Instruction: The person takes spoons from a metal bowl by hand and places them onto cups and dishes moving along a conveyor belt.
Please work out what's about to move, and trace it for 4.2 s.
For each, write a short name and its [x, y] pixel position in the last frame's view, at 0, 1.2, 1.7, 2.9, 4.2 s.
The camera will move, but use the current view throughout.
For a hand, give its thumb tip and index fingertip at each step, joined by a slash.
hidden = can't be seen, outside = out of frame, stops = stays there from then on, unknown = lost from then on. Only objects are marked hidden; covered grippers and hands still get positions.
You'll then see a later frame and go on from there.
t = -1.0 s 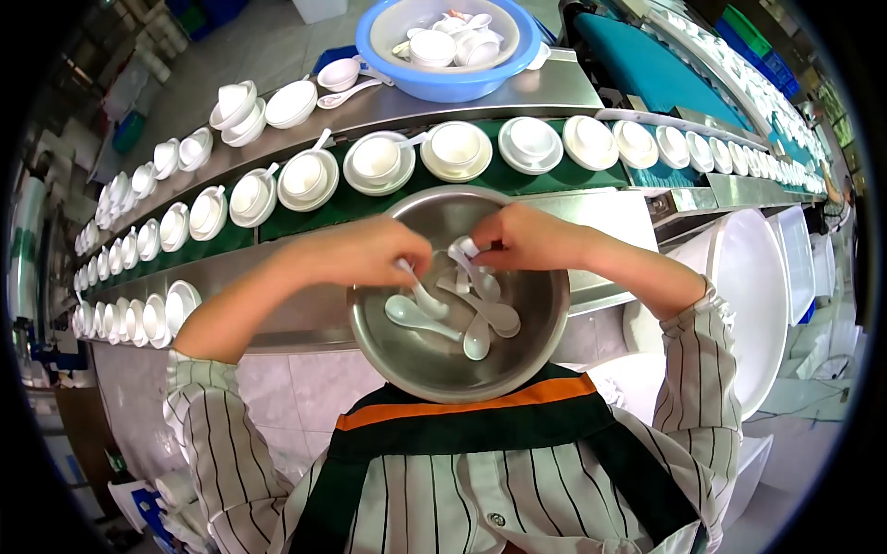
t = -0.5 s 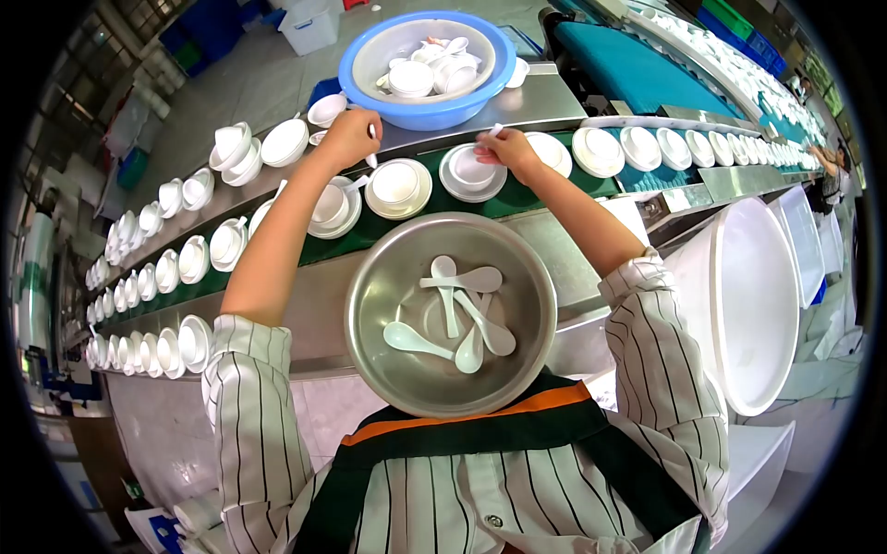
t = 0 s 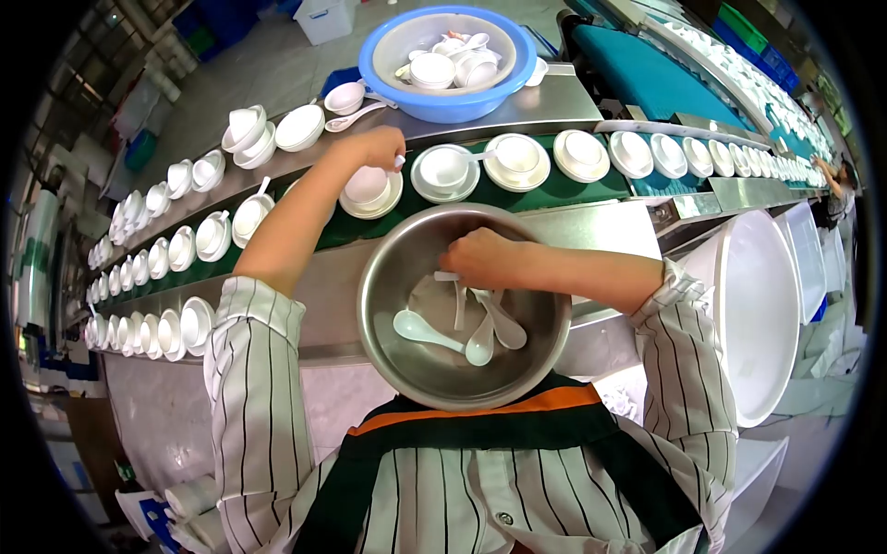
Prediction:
metal bowl: [463, 306] [463, 306] [463, 306] [463, 306] [504, 272]
white spoon: [423, 331] [474, 115] [465, 142] hidden hidden
white spoon: [452, 277] [539, 174] [561, 136] hidden hidden
white spoon: [460, 299] [460, 299] [460, 299] [498, 129] hidden
white spoon: [502, 323] [502, 323] [502, 323] [565, 121] hidden
left hand: [386, 170]/[395, 166] [487, 118]/[483, 112] [478, 150]/[474, 140] [496, 133]/[494, 129] [378, 294]/[394, 295]
right hand: [464, 284]/[462, 271] [538, 165]/[533, 164] [556, 128]/[569, 104] [605, 121]/[600, 115] [577, 142]/[584, 124]

